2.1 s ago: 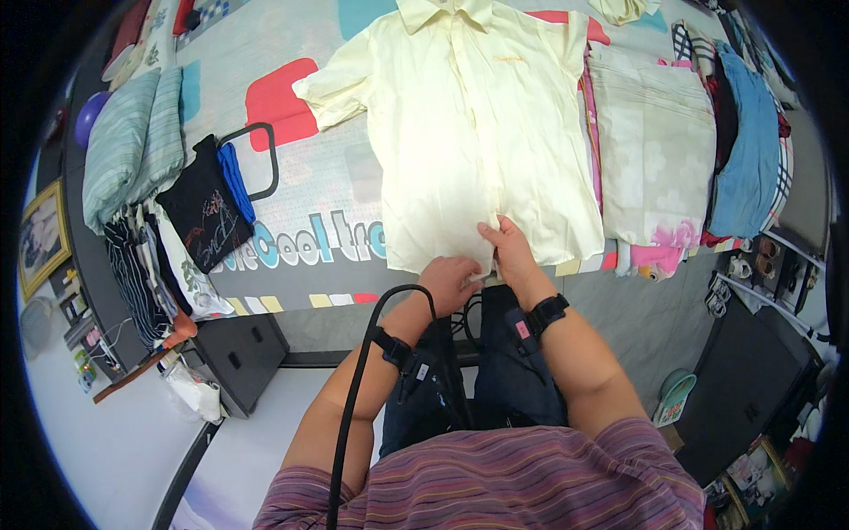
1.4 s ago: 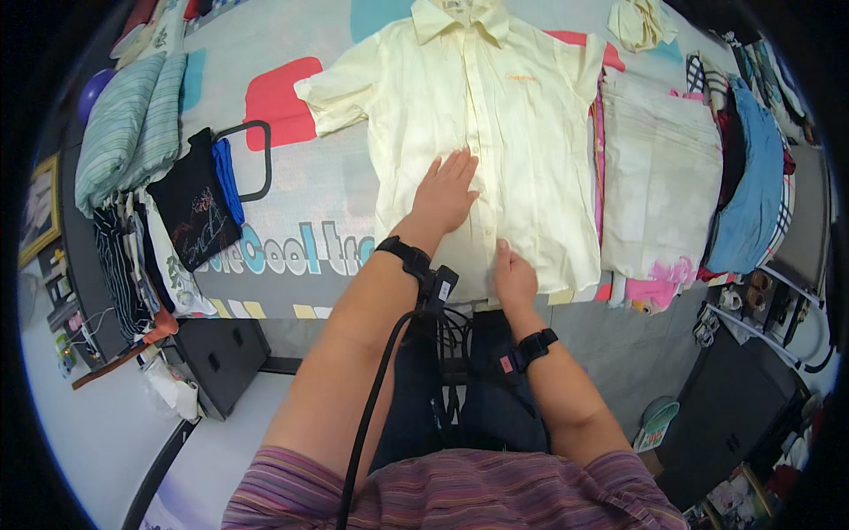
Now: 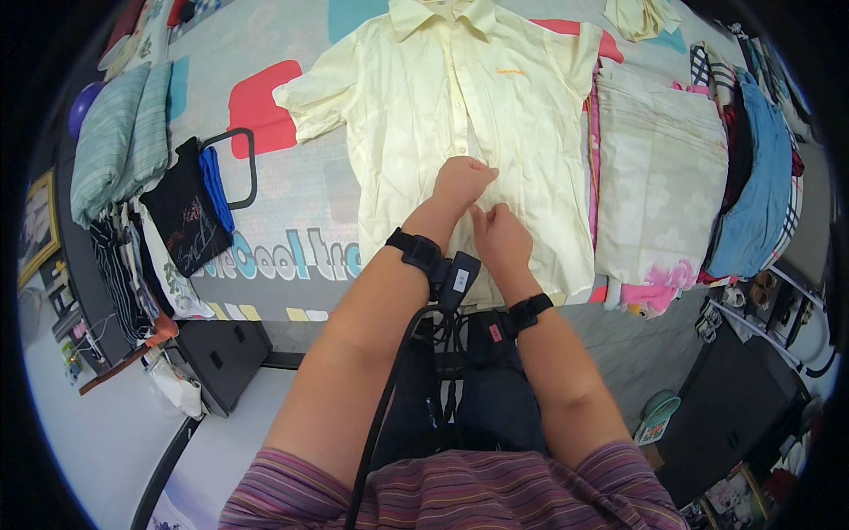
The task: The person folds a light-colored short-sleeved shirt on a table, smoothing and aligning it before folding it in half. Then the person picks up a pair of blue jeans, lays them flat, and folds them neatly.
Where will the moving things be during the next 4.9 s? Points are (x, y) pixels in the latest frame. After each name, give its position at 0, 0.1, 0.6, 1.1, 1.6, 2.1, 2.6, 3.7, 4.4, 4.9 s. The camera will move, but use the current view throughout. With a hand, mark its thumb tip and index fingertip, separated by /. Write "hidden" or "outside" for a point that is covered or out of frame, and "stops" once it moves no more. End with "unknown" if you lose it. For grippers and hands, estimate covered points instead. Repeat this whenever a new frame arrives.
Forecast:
pale yellow short-sleeved shirt: (467, 146) (467, 147) (468, 148) (470, 144) (470, 147) (474, 152) (468, 149) (470, 157) stops
left hand: (495, 175)/(482, 176) (496, 175)/(485, 177) (479, 164)/(459, 157) (467, 168)/(461, 159) (490, 174)/(492, 192) (489, 221)/(482, 235) (366, 251)/(364, 259) (366, 96)/(352, 131) (354, 109)/(346, 116) (374, 247)/(360, 249)
right hand: (473, 211)/(492, 224) (472, 217)/(491, 226) (479, 215)/(494, 223) (496, 213)/(512, 200) (495, 239)/(504, 216) (503, 298)/(514, 283) (453, 255)/(476, 259) (403, 292)/(405, 297) (414, 301)/(412, 302) (446, 296)/(444, 298)

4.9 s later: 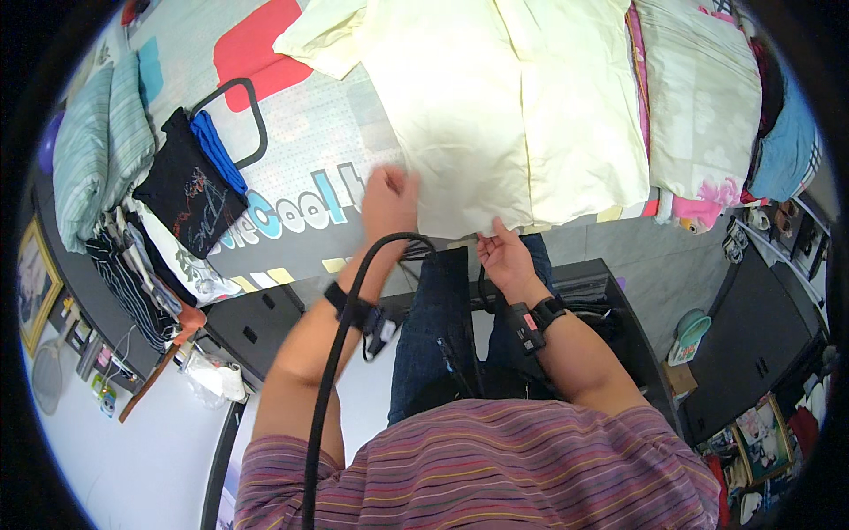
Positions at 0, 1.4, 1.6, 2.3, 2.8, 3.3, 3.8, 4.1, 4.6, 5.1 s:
pale yellow short-sleeved shirt: (511, 73) (497, 69) (494, 69) (499, 65) (503, 59) (495, 59) (500, 52) stops
left hand: (416, 174)/(398, 180) (447, 221)/(447, 235) (454, 224)/(451, 249) (539, 202)/(536, 192) (531, 135)/(512, 124) (527, 132)/(502, 106) stops
right hand: (498, 219)/(495, 221) (571, 197)/(572, 208) (566, 199)/(567, 212) (621, 163)/(632, 170) (658, 77)/(665, 83) outside outside outside outside outside

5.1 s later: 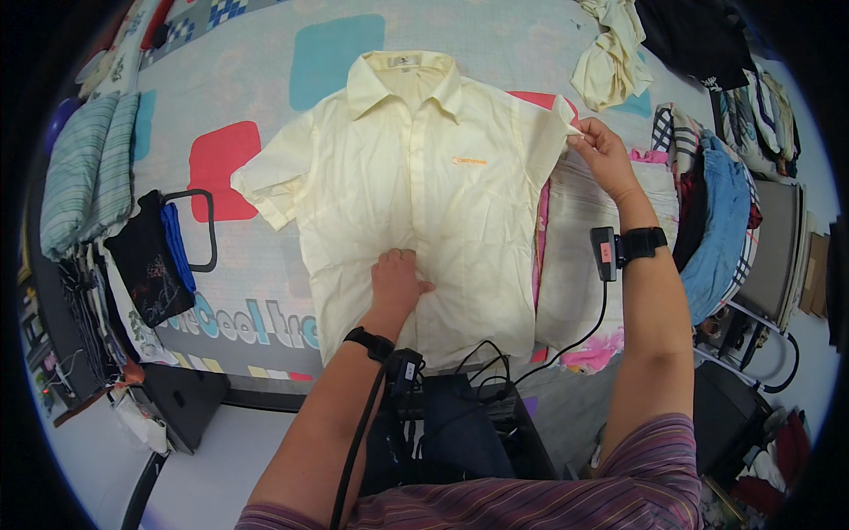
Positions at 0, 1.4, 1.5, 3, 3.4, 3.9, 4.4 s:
pale yellow short-sleeved shirt: (415, 215) (417, 217) (417, 218) (427, 222) (436, 220) (431, 218) (429, 214)
left hand: (429, 288)/(409, 264) (429, 287)/(413, 263) (429, 287)/(413, 263) (471, 139)/(444, 137) (460, 102)/(447, 110) (467, 129)/(439, 134) (444, 148)/(430, 147)
right hand: (569, 139)/(568, 130) (568, 163)/(578, 164) (556, 169)/(564, 166) (472, 209)/(485, 211) (472, 222)/(476, 230) (476, 211)/(490, 214) (482, 216)/(497, 219)

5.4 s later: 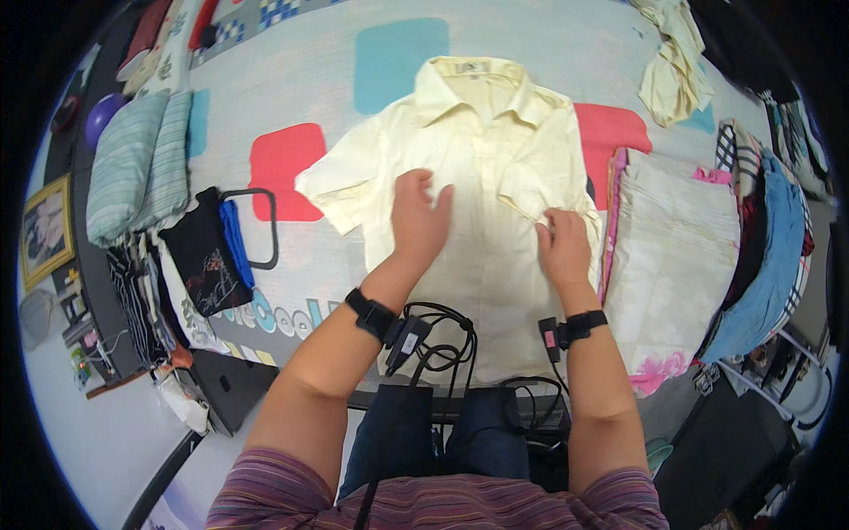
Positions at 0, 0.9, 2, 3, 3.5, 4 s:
pale yellow short-sleeved shirt: (475, 225) (468, 232) (437, 231) (449, 222) (450, 231) (446, 229)
left hand: (446, 193)/(423, 178) (299, 182)/(295, 194) (368, 190)/(366, 164) (308, 169)/(285, 174) (335, 192)/(333, 193) (372, 207)/(367, 184)
right hand: (543, 226)/(550, 215) (514, 240)/(520, 238) unknown

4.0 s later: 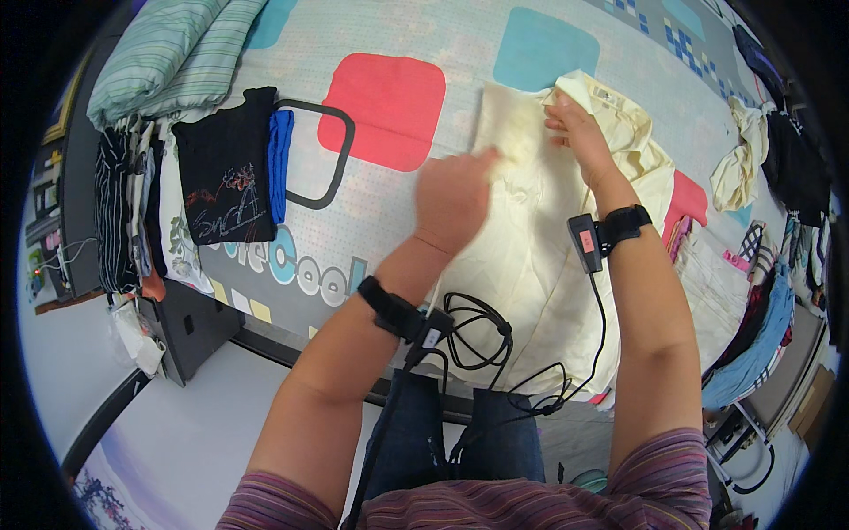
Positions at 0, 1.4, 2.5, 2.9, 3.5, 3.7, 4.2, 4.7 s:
pale yellow short-sleeved shirt: (544, 232) (569, 235) (575, 261) (577, 258) (558, 248) (557, 247) (541, 242) (527, 234)
left hand: (485, 183)/(490, 156) (523, 229)/(517, 181) (642, 259)/(628, 246) (636, 224)/(614, 192) (585, 195)/(573, 187) (586, 200)/(569, 170) (516, 405)/(513, 387) (514, 367)/(511, 358)
right hand: (561, 100)/(551, 98) (510, 172)/(511, 140) (575, 372)/(584, 374) (561, 394)/(571, 393) (525, 387)/(527, 381) (523, 382)/(524, 376) (509, 374)/(509, 368) (519, 372)/(517, 368)

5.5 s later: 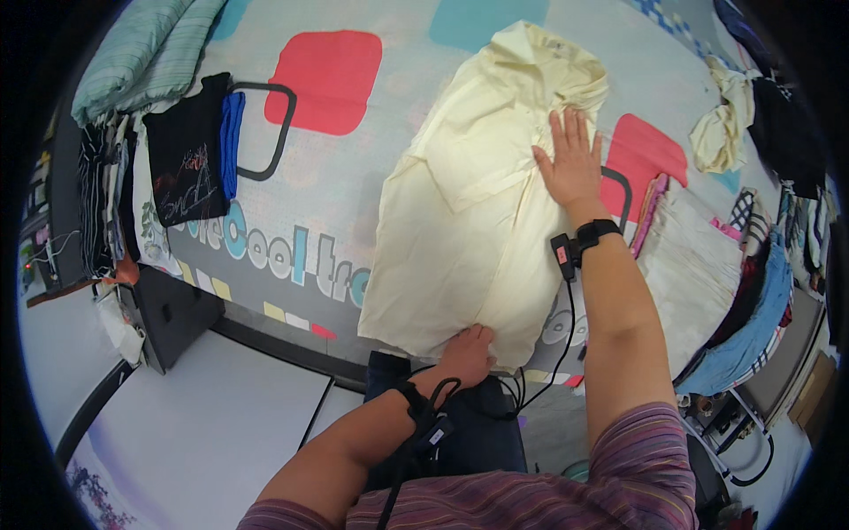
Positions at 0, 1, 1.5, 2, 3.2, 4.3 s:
pale yellow short-sleeved shirt: (480, 199) (493, 203) (511, 202) (527, 201) (481, 208) (473, 216)
left hand: (491, 360)/(490, 339) (411, 318)/(400, 307) (457, 357)/(467, 336) (480, 358)/(497, 346) (369, 330)/(359, 316) (389, 304)/(381, 307)
right hand: (535, 147)/(556, 112) (417, 137)/(463, 135) (496, 127)/(493, 122) (542, 138)/(544, 151) (491, 129)/(484, 132) (449, 107)/(493, 105)

